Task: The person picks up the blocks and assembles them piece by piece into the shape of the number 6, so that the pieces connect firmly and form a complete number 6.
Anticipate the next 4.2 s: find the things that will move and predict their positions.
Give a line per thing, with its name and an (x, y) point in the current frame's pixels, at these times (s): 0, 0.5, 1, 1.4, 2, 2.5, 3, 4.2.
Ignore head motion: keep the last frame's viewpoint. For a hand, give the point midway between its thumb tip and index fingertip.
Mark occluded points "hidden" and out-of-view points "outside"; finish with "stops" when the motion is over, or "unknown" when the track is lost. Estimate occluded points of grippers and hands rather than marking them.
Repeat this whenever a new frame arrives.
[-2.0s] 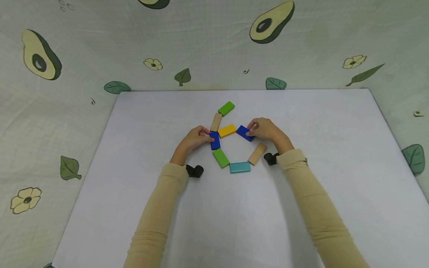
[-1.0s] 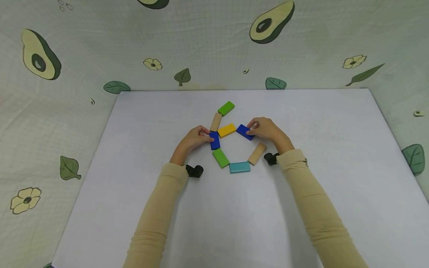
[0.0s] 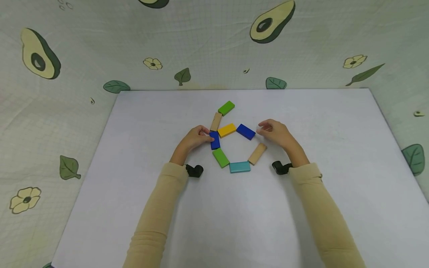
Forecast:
right hand: (261, 128) (269, 146) (265, 146) (260, 143) (260, 141) (261, 142) (260, 141) (262, 146)

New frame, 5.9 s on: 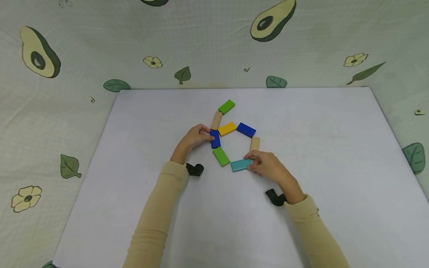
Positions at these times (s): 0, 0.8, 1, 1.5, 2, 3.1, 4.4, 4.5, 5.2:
left hand: (212, 135) (212, 135) (212, 135) (212, 135) (212, 135) (212, 136) (209, 130) (209, 129) (212, 125)
right hand: (249, 164) (244, 161) (238, 157) (225, 154) (224, 156) unknown

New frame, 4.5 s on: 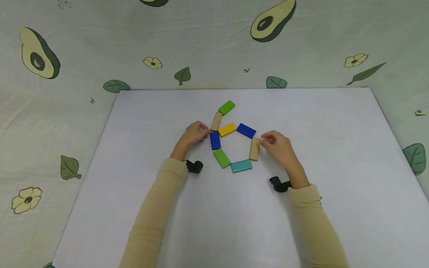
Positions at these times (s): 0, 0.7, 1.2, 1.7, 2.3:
right hand: (264, 140) (273, 141) (271, 138) (253, 114) (235, 104)

